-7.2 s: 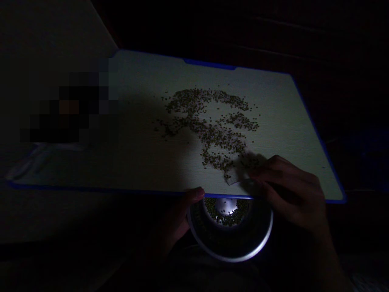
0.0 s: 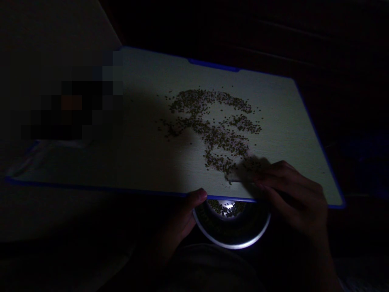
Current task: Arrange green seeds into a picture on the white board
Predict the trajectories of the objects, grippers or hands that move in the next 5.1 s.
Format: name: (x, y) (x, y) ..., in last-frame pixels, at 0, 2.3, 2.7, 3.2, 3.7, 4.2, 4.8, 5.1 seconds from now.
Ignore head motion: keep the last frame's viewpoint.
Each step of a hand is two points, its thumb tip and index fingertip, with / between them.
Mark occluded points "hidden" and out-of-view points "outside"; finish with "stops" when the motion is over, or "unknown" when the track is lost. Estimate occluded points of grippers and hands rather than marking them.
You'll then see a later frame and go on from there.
metal spoon: (246, 181) (288, 170) (275, 170) (275, 158) (265, 167) (278, 173) (268, 182) (267, 188)
right hand: (261, 189)/(254, 185) (309, 174)/(308, 171) (286, 180)/(281, 175) (288, 167)/(282, 161) (274, 179)/(268, 171) (287, 178)/(285, 175) (280, 189)/(278, 186) (277, 193)/(274, 189)

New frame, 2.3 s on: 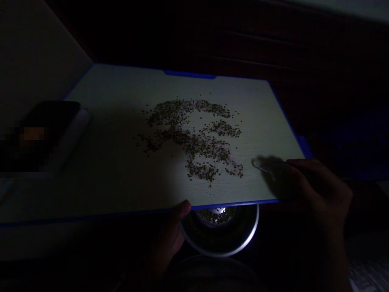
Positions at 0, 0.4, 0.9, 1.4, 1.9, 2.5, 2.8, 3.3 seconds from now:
metal spoon: (269, 170) (256, 171) (255, 159) (246, 170) (258, 174) (251, 184) (251, 190) (246, 198)
right hand: (287, 171)/(286, 168) (267, 179)/(263, 175) (267, 167)/(262, 161) (255, 181)/(249, 174) (267, 178)/(264, 176) (263, 189)/(261, 187) (260, 194)/(257, 190) (261, 199)/(258, 200)

